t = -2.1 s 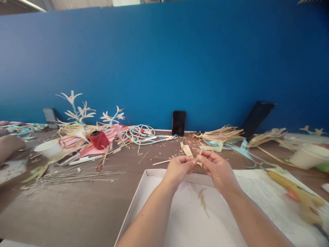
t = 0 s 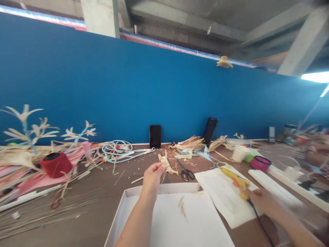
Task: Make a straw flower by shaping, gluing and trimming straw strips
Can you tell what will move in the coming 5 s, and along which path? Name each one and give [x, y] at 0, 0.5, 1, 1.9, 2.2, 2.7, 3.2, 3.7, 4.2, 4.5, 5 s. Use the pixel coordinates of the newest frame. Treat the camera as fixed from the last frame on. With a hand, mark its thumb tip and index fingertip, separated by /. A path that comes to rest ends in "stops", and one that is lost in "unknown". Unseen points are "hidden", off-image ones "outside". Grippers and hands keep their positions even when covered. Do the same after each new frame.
yellow hot glue gun: hidden hidden [225, 151] [182, 145] [179, 146] [180, 147] [177, 152] [176, 153] stops
thin stem with straw petal: [166, 159] [165, 159] [159, 157] [158, 147] stops
left hand: [167, 163]/[166, 165] [166, 162]/[166, 165] [160, 159]/[160, 162] [159, 150]/[159, 153] [157, 152]/[156, 154] [157, 152]/[157, 154] stops

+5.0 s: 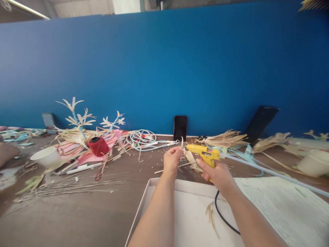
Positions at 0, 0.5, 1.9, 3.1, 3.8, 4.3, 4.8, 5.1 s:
yellow hot glue gun: [206, 154] [206, 154] [206, 154] [222, 148] [252, 173] [283, 198] stops
thin stem with straw petal: [182, 144] [182, 144] [183, 145] [183, 145] [183, 145] [183, 145] [189, 145] [196, 151]
left hand: [183, 147]/[184, 148] [183, 147]/[183, 148] [183, 147]/[185, 149] [183, 147]/[184, 148] [184, 147]/[184, 148] [184, 147]/[185, 149] [188, 150]/[189, 152] [194, 154]/[194, 156]
right hand: [197, 159]/[199, 163] [196, 159]/[200, 166] [198, 159]/[201, 168] [214, 151]/[214, 158] unknown

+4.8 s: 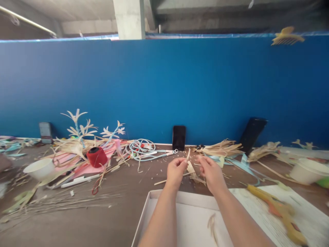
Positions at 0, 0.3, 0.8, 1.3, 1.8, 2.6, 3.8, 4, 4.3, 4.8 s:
thin stem with straw petal: [188, 156] [195, 162] stops
left hand: [188, 161]/[188, 162] [194, 165]/[193, 167] [195, 166]/[194, 168] [196, 167]/[193, 168] [197, 167]/[192, 168] [195, 165]/[191, 166] [197, 167]/[193, 167] [196, 166]/[192, 166] [196, 166]/[192, 166] [194, 165]/[191, 165]

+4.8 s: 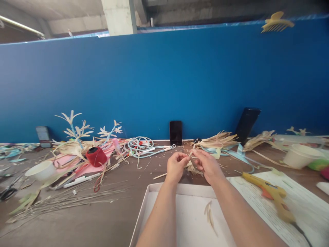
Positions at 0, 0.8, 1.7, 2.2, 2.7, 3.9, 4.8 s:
thin stem with straw petal: [191, 154] [184, 152] [193, 155] [191, 155] [188, 153] [188, 154] [192, 154]
left hand: [190, 157]/[187, 157] [184, 153]/[181, 151] [192, 160]/[191, 156] [191, 159]/[191, 161] [188, 157]/[190, 159] [189, 157]/[185, 156] [193, 161]/[192, 161]

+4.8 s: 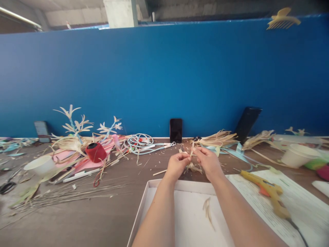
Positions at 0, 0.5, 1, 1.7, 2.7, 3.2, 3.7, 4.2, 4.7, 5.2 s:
thin stem with straw petal: [192, 152] [194, 155] [195, 155] [173, 142] [187, 146] [184, 146] [183, 145] [192, 153] [193, 154] [186, 147]
left hand: [193, 158]/[192, 158] [194, 159]/[193, 160] [195, 159]/[194, 160] [175, 148]/[175, 146] [187, 153]/[187, 152] [184, 151]/[185, 150] [184, 151]/[184, 150] [192, 157]/[193, 156] [193, 158]/[194, 158] [186, 153]/[186, 152]
right hand: [194, 149]/[192, 151] [195, 147]/[196, 153] [199, 144]/[198, 148] [212, 142]/[213, 142] [191, 147]/[190, 145] [208, 142]/[207, 144] [201, 144]/[204, 138] [194, 146]/[191, 147] [195, 147]/[193, 150] [206, 139]/[207, 134]

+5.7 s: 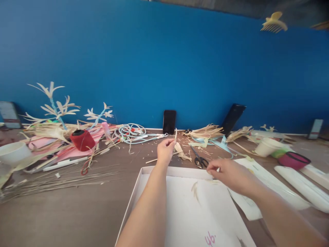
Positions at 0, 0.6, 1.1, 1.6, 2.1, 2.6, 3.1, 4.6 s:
thin stem with straw petal: [176, 137] [176, 138] [176, 138] [177, 138] [170, 133] [177, 135] [183, 138] [185, 139]
short pale straw strip: hidden [213, 177] [213, 177] [214, 176] [182, 142] [183, 145] [187, 145] [189, 142]
left hand: [176, 141]/[176, 140] [176, 142]/[176, 141] [176, 143]/[176, 142] [176, 143]/[176, 142] [172, 138]/[172, 137] [178, 141]/[178, 140] [182, 144]/[182, 144] [185, 145]/[185, 144]
right hand: [212, 169]/[211, 173] [221, 178]/[220, 184] [219, 178]/[220, 184] [219, 174]/[220, 179] [182, 143]/[182, 145] [186, 146]/[186, 145] [190, 143]/[191, 141] [191, 138]/[189, 141]

